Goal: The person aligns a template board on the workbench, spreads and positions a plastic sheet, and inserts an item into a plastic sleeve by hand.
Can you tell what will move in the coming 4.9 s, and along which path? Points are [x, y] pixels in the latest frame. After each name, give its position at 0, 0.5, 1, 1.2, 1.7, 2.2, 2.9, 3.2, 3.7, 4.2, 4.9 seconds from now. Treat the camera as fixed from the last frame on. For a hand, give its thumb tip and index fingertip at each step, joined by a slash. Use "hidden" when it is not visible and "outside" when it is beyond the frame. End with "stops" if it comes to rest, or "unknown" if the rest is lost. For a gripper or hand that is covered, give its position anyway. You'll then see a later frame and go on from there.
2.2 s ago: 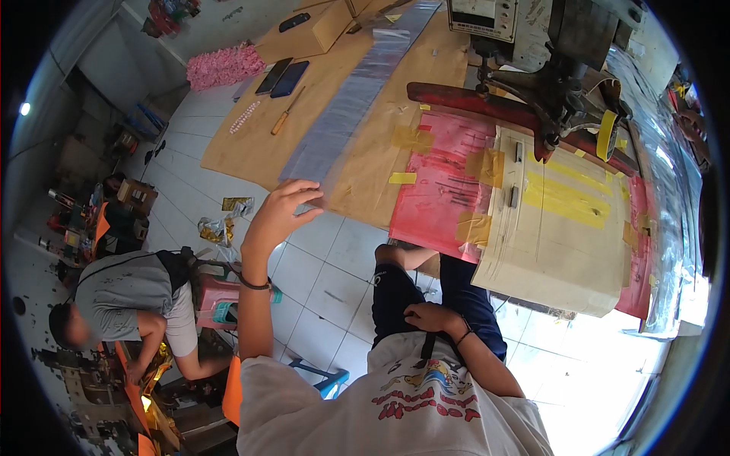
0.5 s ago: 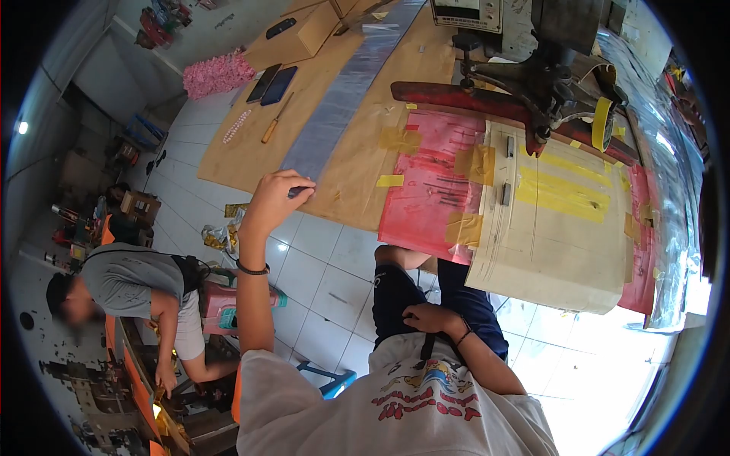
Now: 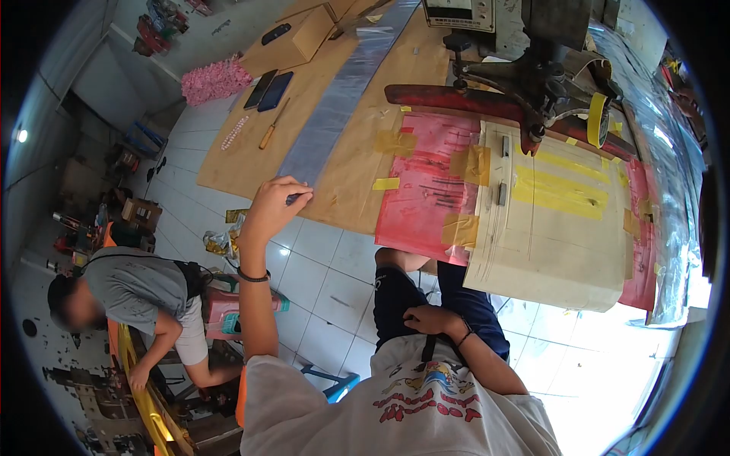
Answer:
left hand: [306, 196]/[309, 188] [304, 190]/[301, 187] [302, 190]/[297, 177] [300, 184]/[293, 175] [285, 173]/[289, 165] [286, 173]/[283, 163] [282, 173]/[286, 168] [284, 169]/[285, 169] [295, 156]/[291, 162] [306, 146]/[302, 153] [312, 137]/[307, 143]
right hand: [405, 325]/[406, 319] [405, 325]/[406, 319] [406, 325]/[405, 319] [384, 327]/[378, 323] [301, 170]/[290, 159] [300, 177]/[291, 168] [298, 177]/[295, 171] [301, 172]/[303, 166] [305, 169]/[304, 167] [314, 162]/[314, 155] [315, 150]/[314, 149]

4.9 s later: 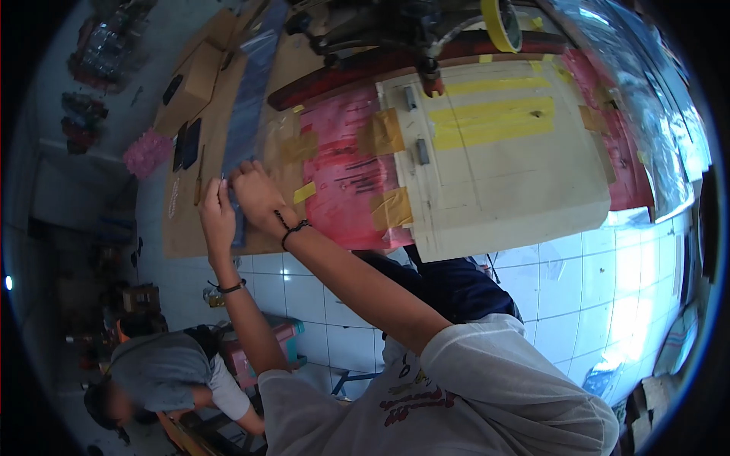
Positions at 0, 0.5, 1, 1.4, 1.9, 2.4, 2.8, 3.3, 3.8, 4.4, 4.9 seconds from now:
long clear plastic sleeve: [243, 131] [244, 132] [244, 133] [242, 132] [240, 136] [240, 138] [235, 151] [255, 183] [249, 178] [247, 168] [245, 171]
left hand: [223, 180]/[223, 186] [223, 180]/[225, 184] [221, 171]/[227, 179] [222, 166]/[232, 166] [233, 168]/[240, 160] [233, 169]/[241, 161] [233, 172]/[239, 162] [236, 166]/[242, 162] [238, 169]/[243, 174] [237, 172]/[245, 169] [236, 172]/[244, 168]
right hand: [235, 188]/[235, 187] [235, 193]/[235, 188] [237, 184]/[234, 178] [241, 168]/[238, 160] [241, 171]/[238, 157] [242, 173]/[235, 158] [243, 176]/[238, 159] [257, 175]/[253, 159] [244, 163]/[242, 158] stops

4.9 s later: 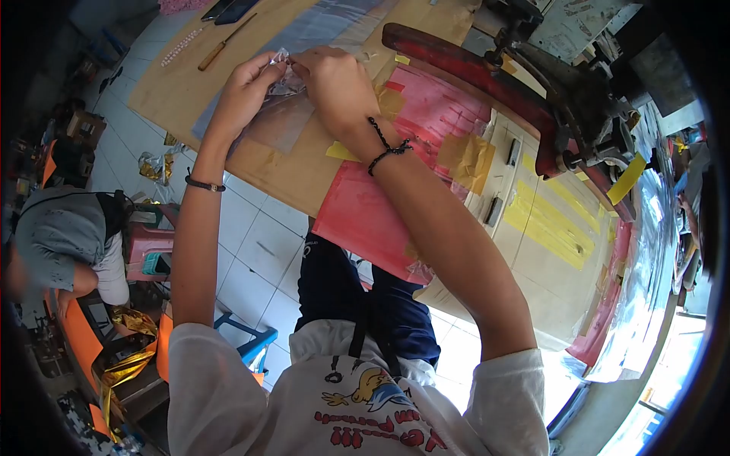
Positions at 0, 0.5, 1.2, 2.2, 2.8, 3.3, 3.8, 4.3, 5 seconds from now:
long clear plastic sleeve: [292, 73] [294, 73] [304, 58] [299, 62] [290, 76] [290, 81] [285, 86] stops
left hand: [281, 66]/[292, 69] [282, 67]/[292, 67] [284, 63]/[290, 53] [286, 63]/[292, 52] [287, 64]/[293, 66] [284, 66]/[293, 71] [283, 61]/[291, 71] [277, 59]/[281, 76] [278, 62]/[289, 72]
right hand: [301, 70]/[296, 61] [302, 69]/[296, 57] [325, 42]/[331, 34] [315, 53]/[309, 31] [303, 68]/[284, 54] [309, 72]/[289, 62] [295, 71]/[291, 55] [289, 77]/[294, 58] [292, 74]/[296, 63]

